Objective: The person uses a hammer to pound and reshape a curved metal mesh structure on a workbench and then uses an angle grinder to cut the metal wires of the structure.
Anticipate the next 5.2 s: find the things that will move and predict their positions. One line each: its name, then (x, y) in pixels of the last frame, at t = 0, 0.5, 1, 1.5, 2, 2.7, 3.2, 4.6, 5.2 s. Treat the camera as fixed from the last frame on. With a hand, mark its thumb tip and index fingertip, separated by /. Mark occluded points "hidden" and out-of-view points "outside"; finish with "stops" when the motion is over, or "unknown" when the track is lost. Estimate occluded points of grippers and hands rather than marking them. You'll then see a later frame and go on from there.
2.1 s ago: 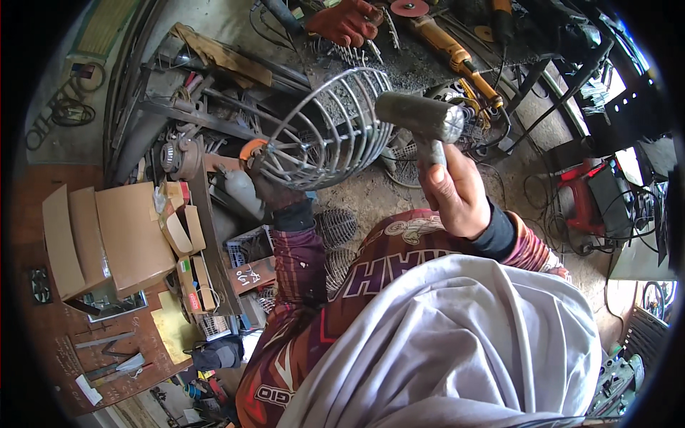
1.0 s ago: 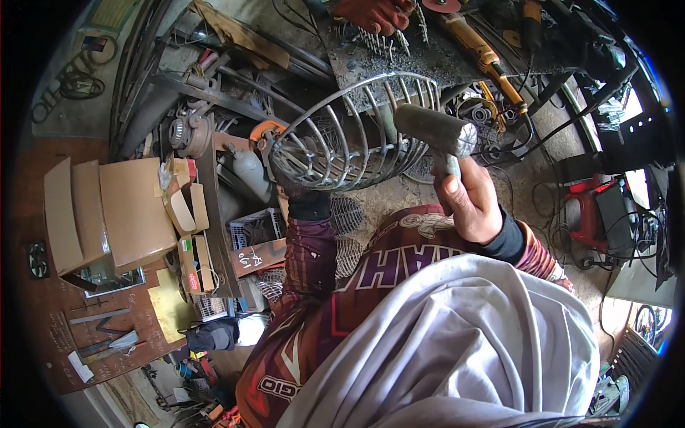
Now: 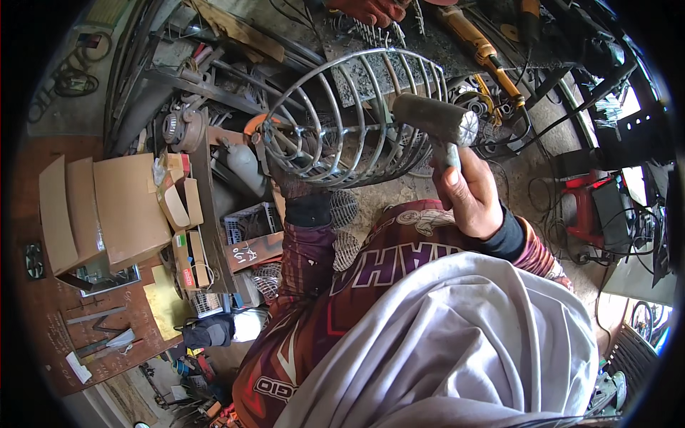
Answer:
curved metal wire basket: (353, 120) (351, 109) (352, 110) (358, 146) (363, 127) (381, 159) (389, 163) (369, 140) (374, 140)
metal hammer: (443, 139) (450, 128) (453, 126) (464, 125) (470, 115) (382, 108) (377, 110) (433, 156) (432, 178)
left hand: (267, 145)/(282, 125) (271, 141)/(287, 133) (270, 144)/(285, 127) (268, 149)/(283, 129) (297, 131)/(310, 120) (367, 156)/(369, 142) (358, 165)/(362, 155) (329, 138)/(338, 142) (347, 136)/(352, 142)
right hand: (448, 169)/(439, 172) (459, 158)/(442, 166) (461, 155)/(445, 165) (471, 151)/(448, 157) (468, 138)/(455, 141) (393, 141)/(397, 120) (397, 138)/(401, 118) (434, 181)/(441, 160) (426, 197)/(434, 163)

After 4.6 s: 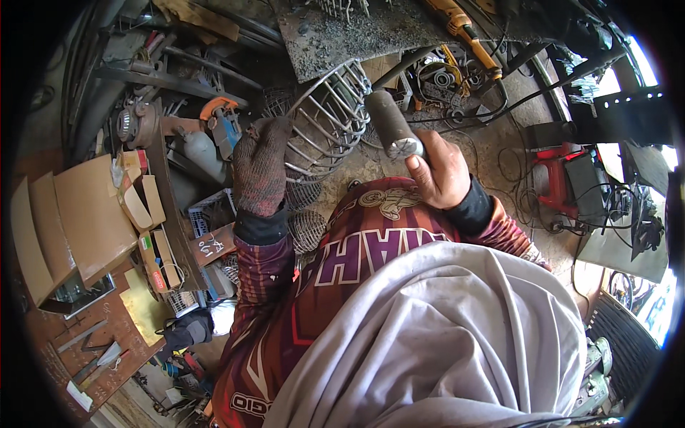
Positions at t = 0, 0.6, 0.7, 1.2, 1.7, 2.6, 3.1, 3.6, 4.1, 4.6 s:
metal hammer: (400, 134) (401, 162) (405, 174) (389, 135) (404, 116) (419, 133) (408, 137) (375, 147) (392, 152) (380, 151)
left hand: (280, 121)/(291, 124) (300, 117)/(307, 123) (301, 117)/(307, 120) (295, 116)/(301, 122) (280, 130)/(290, 124) (252, 137)/(258, 135) (266, 134)/(274, 136) (301, 137)/(306, 134) (304, 138)/(307, 131) (290, 124)/(298, 126)
right hand: (403, 162)/(409, 138) (395, 184)/(402, 143) (391, 183)/(400, 146) (389, 165)/(401, 134) (400, 148)/(413, 131) (422, 161)/(423, 148) (414, 165)/(416, 148) (392, 175)/(398, 151) (401, 182)/(410, 147) (390, 183)/(403, 149)

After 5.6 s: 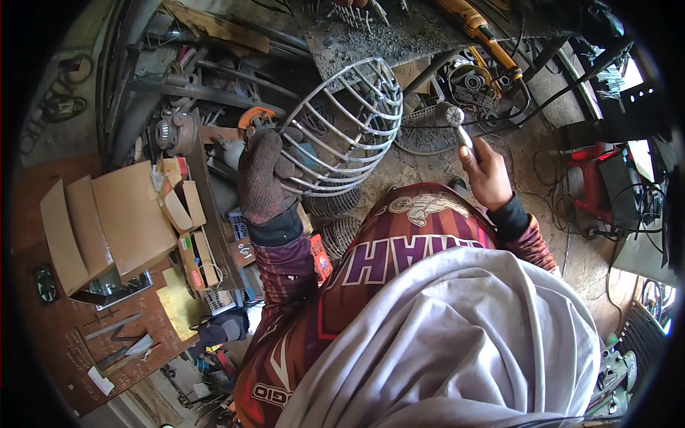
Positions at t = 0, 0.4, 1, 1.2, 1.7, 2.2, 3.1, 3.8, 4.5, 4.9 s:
curved metal wire basket: (342, 128) (340, 114) (355, 116) (352, 125) (338, 131) (348, 132) (342, 142) (342, 144) (351, 137) (390, 117)
metal hammer: (459, 128) (474, 128) (412, 139) (389, 126) (410, 123) (458, 120) (401, 120) (396, 131) (456, 110) (463, 99)
left hand: (260, 140)/(278, 142) (252, 130)/(275, 123) (323, 117)/(329, 119) (331, 120)/(336, 123) (300, 137)/(307, 135) (278, 141)/(289, 136) (310, 139)/(317, 141) (310, 136)/(317, 135) (274, 146)/(285, 135) (348, 138)/(349, 126)
right hand: (460, 151)/(468, 155) (471, 148)/(478, 154) (432, 165)/(435, 135) (413, 156)/(421, 133) (422, 147)/(436, 139) (459, 143)/(465, 149) (417, 150)/(437, 141) (410, 160)/(429, 145) (456, 130)/(460, 145) (466, 93)/(447, 114)

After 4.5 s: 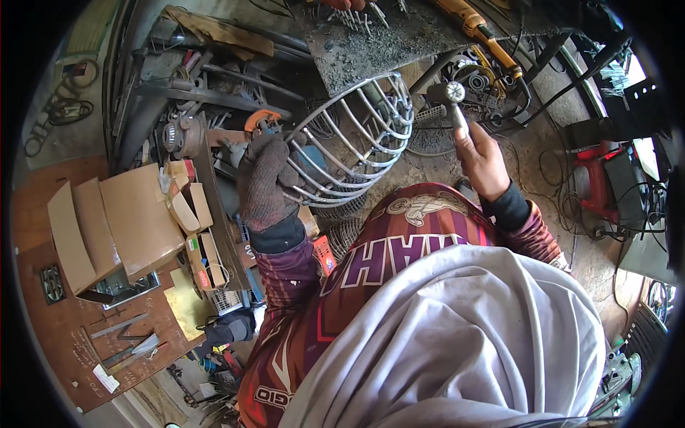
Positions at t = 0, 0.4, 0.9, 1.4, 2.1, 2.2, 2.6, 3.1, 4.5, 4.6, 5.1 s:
curved metal wire basket: (350, 139) (393, 117) (391, 116) (354, 104) (315, 52) (317, 54) (310, 50) (322, 52) (326, 56) (327, 56) (319, 55)
metal hammer: (456, 110) (463, 99) (450, 105) (435, 57) (429, 25) (432, 27) (446, 38) stops
orange angle grinder with red disc: (475, 25) (475, 25) (475, 25) (475, 25) (475, 25) (475, 25) (470, 17) (464, 13) (491, 15) (491, 14) (480, 13)
left hand: (275, 148)/(286, 138) (345, 140)/(346, 128) (369, 185)/(369, 154) (314, 150)/(329, 140) (337, 97)/(328, 90) (343, 97)/(333, 89) (336, 77)/(328, 80) (344, 78)/(350, 76) (311, 97)/(343, 75) (312, 98)/(344, 72) (322, 90)/(351, 79)
right hand: (456, 130)/(461, 146) (464, 93)/(447, 114) (426, 125)/(435, 122) (414, 88)/(421, 72) (442, 40)/(445, 31) (445, 45)/(450, 35) (512, 54)/(519, 66) (501, 56)/(500, 64) (535, 96)/(520, 87) (535, 98)/(521, 89) (527, 103)/(513, 90)

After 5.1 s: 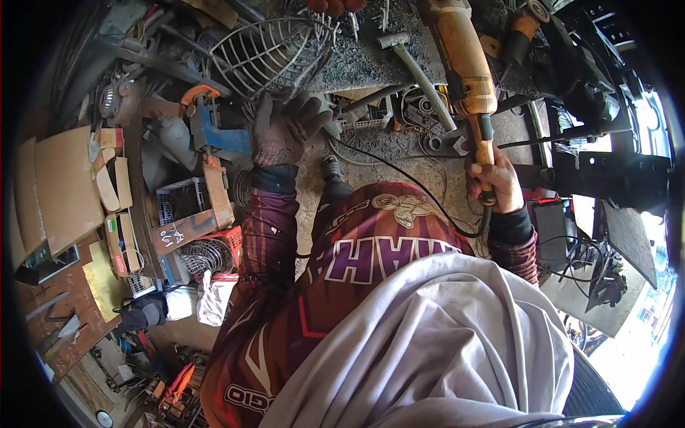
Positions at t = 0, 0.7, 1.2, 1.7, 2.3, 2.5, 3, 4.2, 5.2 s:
curved metal wire basket: (270, 59) (273, 59) (272, 59) (272, 59) (272, 59) (272, 59) (272, 59) (296, 69) (301, 82)
orange angle grinder with red disc: (467, 66) (455, 78) (400, 65) (421, 81) (467, 113) (482, 118) (478, 157) (405, 141) (391, 113)
left hand: (261, 96)/(296, 90) (270, 110)/(283, 113) (443, 106)/(432, 83) (450, 122)/(450, 100) (479, 149)/(469, 116) (479, 155)/(478, 121) (286, 108)/(286, 87) (249, 61)/(250, 46) (255, 62)/(254, 46)
right hand: (475, 168)/(465, 147) (458, 185)/(456, 163) (433, 183)/(451, 158) (426, 188)/(428, 155) (460, 141)/(467, 103) (467, 125)/(469, 115) (459, 147)/(475, 125) (371, 148)/(396, 123) (360, 122)/(387, 104)

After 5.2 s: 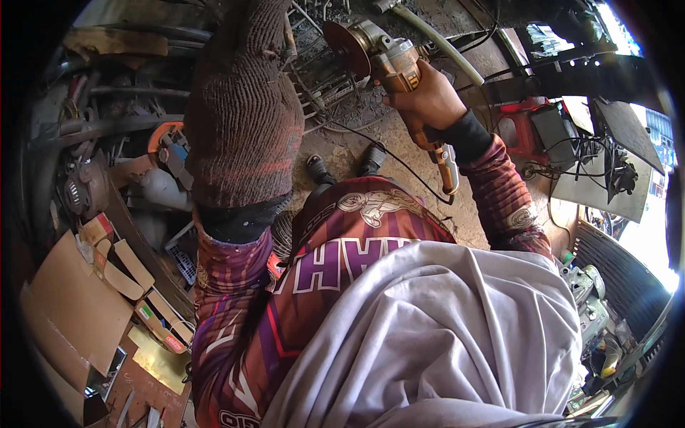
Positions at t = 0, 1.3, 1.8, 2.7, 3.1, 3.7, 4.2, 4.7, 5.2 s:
curved metal wire basket: (318, 75) (323, 81) (321, 74) (335, 94) (334, 92) (333, 95) (338, 99) (337, 93) (342, 88)
orange angle grinder with red disc: (402, 77) (400, 71) (413, 74) (404, 67) (403, 67) (402, 65) (405, 66) (401, 61) (413, 65)
left hand: (264, 69)/(251, 48) (271, 66)/(266, 30) (270, 70)/(266, 24) (313, 51)/(277, 9) (294, 65)/(263, 23) (299, 62)/(278, 9) (312, 56)/outside (309, 63)/outside (295, 75)/outside
right hand: (389, 98)/(402, 70) (385, 93)/(402, 64) (399, 94)/(406, 64) (399, 94)/(407, 62) (396, 94)/(404, 60) (395, 91)/(405, 57) (394, 91)/(409, 57) (390, 85)/(401, 56) (406, 90)/(406, 60)

